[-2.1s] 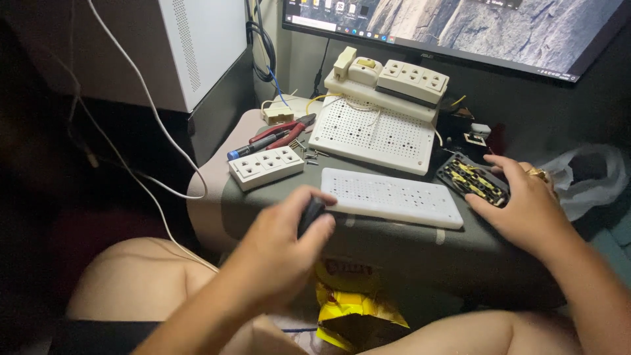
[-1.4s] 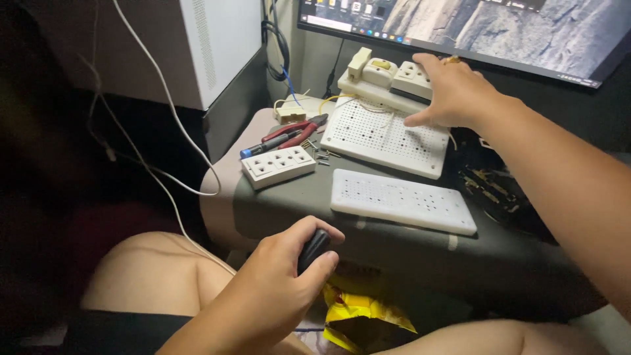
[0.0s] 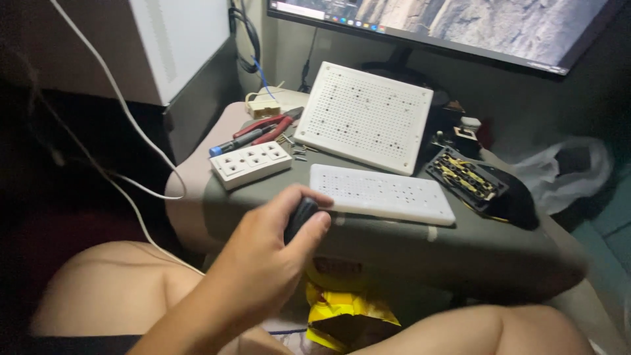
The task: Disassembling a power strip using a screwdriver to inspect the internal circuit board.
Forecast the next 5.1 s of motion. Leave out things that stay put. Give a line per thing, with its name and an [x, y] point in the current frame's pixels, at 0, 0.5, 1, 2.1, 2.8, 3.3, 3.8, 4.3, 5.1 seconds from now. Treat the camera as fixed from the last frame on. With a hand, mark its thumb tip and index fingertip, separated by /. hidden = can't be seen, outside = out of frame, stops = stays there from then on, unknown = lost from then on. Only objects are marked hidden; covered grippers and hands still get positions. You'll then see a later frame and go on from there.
black-handled screwdriver: [300, 218] [343, 173] [356, 196] [367, 212] [310, 221] [272, 269] [321, 290] [315, 257] [303, 134]
black power strip base with brass contacts: [466, 178] [466, 178] [466, 178] [466, 178] [466, 178] [466, 178] [461, 165] [545, 158] [559, 185]
narrow white perforated panel: [382, 194] [391, 195] [439, 249] hidden hidden hidden hidden hidden hidden
large white perforated panel: [364, 116] [364, 116] [364, 116] [364, 116] [367, 108] [358, 160] [381, 189] [390, 185] [387, 196]
left hand: [326, 220]/[329, 213] [349, 218]/[340, 173] [363, 282]/[373, 207] [384, 238]/[386, 220] [332, 240]/[338, 228] [300, 157]/[291, 153] [345, 191]/[342, 187] [345, 168]/[346, 180] [353, 128]/[322, 142]

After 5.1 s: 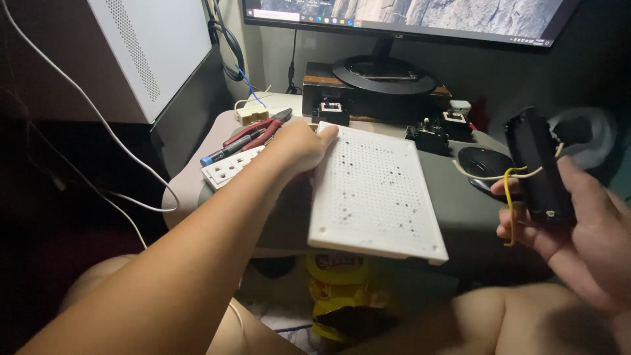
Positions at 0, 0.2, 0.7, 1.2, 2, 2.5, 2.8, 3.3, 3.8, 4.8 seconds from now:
black-handled screwdriver: [288, 138] [284, 115] [351, 190] [357, 149] [334, 143] [339, 152] [334, 160] [347, 185] [367, 210] [354, 202]
black power strip base with brass contacts: [539, 166] [518, 173] [477, 170] [413, 143] [409, 151] [412, 163] [407, 171] [415, 182] [395, 186] [395, 187]
left hand: [337, 127]/[311, 143] [340, 138]/[309, 134] [371, 235]/[349, 196] [410, 172]/[378, 170] [339, 158]/[337, 159] [349, 168]/[349, 170] [343, 181]/[345, 183] [355, 211]/[351, 202] [380, 231]/[364, 213] [361, 227]/[346, 217]
right hand: [561, 156]/[505, 181] [543, 165]/[494, 184] [499, 155]/[466, 176] [426, 132]/[398, 147] [424, 140]/[395, 155] [425, 156]/[400, 161] [423, 162]/[399, 160] [428, 175]/[400, 168] [413, 174]/[379, 180] [407, 180]/[383, 177]

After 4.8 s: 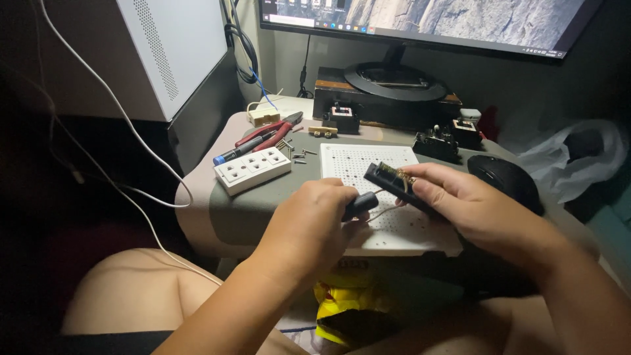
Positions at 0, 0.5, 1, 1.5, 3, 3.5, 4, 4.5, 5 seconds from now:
black-handled screwdriver: [360, 205] [351, 218] [320, 221] [317, 218] [353, 215] [336, 201] [339, 197] [312, 209] [329, 218]
black power strip base with brass contacts: [402, 190] [395, 199] [398, 211] [396, 210] [386, 192] [393, 195] [394, 196] [387, 215] [386, 217]
left hand: [366, 229]/[351, 219] [366, 232]/[345, 226] [349, 230]/[325, 227] [341, 224]/[331, 208] [354, 232]/[346, 231] [355, 219]/[346, 210] [347, 214]/[350, 212] [327, 211]/[320, 210] [362, 231]/[354, 200]
right hand: [413, 185]/[389, 182] [413, 197]/[385, 185] [413, 218]/[389, 193] [394, 240]/[380, 182] [379, 206]/[367, 179] [386, 211]/[374, 185] [386, 212]/[372, 186] [379, 242]/[364, 203] [371, 230]/[358, 202]

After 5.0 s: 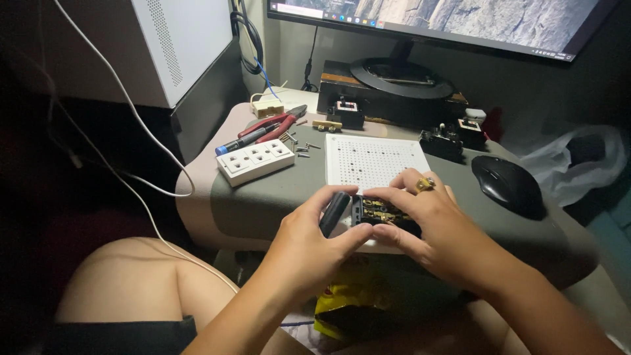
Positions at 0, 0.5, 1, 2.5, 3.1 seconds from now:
black-handled screwdriver: [333, 213] [334, 209] [331, 218] [312, 218] [326, 218]
left hand: [367, 228]/[359, 195] [367, 228]/[358, 194] [364, 244]/[355, 204] [345, 239]/[339, 199] [357, 236]/[354, 196]
right hand: [375, 227]/[362, 198] [429, 241]/[438, 197] [428, 251]/[434, 222] [428, 223]/[442, 203] [428, 218]/[425, 197]

